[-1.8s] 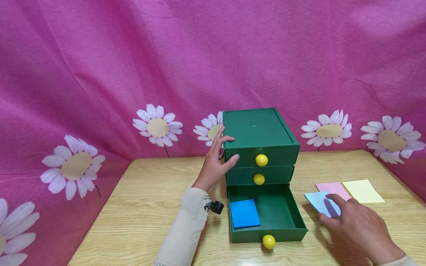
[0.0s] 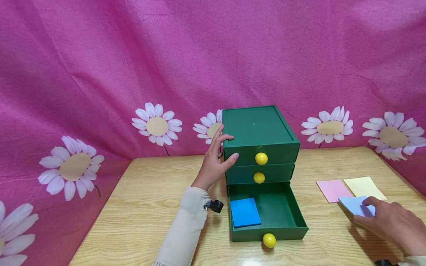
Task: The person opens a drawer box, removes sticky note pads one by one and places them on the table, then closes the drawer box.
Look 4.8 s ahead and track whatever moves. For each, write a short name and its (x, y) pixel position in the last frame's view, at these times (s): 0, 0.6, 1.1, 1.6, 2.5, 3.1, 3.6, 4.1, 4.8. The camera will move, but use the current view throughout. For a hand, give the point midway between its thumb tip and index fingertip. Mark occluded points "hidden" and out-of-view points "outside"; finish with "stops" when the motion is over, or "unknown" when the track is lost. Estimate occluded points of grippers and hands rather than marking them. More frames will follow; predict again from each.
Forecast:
light blue sticky note pad: (358, 207) (361, 212) (364, 214) (364, 215) stops
right hand: (356, 211) (357, 219) (361, 223) (360, 225) (359, 222) (354, 214) (338, 203) (319, 196) (287, 196)

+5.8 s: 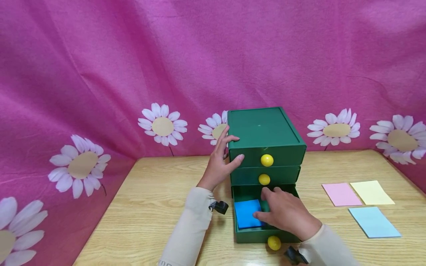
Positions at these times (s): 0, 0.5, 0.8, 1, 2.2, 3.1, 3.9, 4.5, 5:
dark blue sticky note pad: (249, 214) (249, 214) (249, 214) (249, 214) (246, 212) (248, 209) (248, 208) (250, 206) (251, 202)
right hand: (258, 206) (252, 210) (252, 210) (251, 209) (245, 206) (250, 206) (252, 207) (252, 205) (254, 202)

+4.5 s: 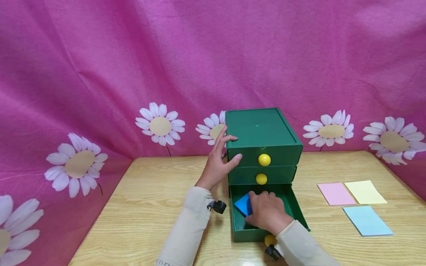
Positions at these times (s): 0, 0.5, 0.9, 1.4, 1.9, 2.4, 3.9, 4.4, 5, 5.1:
dark blue sticky note pad: (247, 205) (249, 201) (251, 199) (255, 199) (262, 198) (276, 199) (317, 199) (319, 205) (318, 214) (318, 214)
right hand: (250, 204) (251, 201) (253, 200) (257, 196) (264, 196) (277, 197) (314, 196) (318, 206) (316, 218) (316, 219)

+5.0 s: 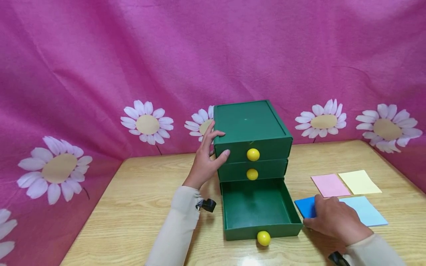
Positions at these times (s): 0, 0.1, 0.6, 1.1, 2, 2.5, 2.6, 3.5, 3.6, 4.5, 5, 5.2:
dark blue sticky note pad: (311, 208) (311, 208) (314, 209) (315, 211) (321, 213) (324, 213) (323, 212) (325, 218) stops
right hand: (309, 212) (309, 213) (311, 214) (312, 218) (318, 218) (320, 217) (320, 218) (312, 204) (310, 203) (283, 208) (265, 227) (261, 237)

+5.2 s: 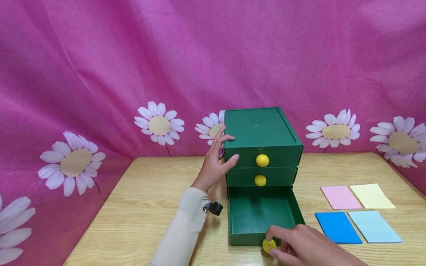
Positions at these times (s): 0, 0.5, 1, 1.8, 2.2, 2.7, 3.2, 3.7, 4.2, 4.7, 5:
green drawer with yellow knob: (266, 220) (266, 220) (265, 219) (265, 215) (264, 214) (264, 213) (264, 212) (263, 211) (263, 208) (262, 204) (261, 201)
right hand: (268, 243) (266, 248) (266, 248) (264, 240) (263, 238) (262, 237) (262, 235) (262, 233) (260, 227) (259, 218) (258, 211)

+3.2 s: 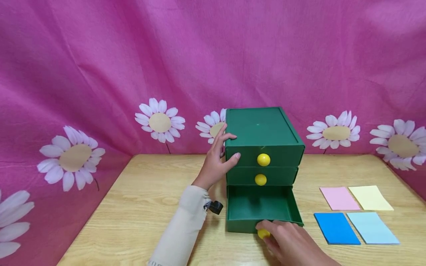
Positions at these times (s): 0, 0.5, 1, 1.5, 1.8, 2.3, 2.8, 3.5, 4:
green drawer with yellow knob: (263, 211) (263, 211) (263, 207) (262, 204) (261, 201) (260, 198) (260, 196) stops
right hand: (261, 235) (261, 233) (260, 227) (258, 217) (258, 211) (258, 204) (257, 202) (256, 197) (256, 195)

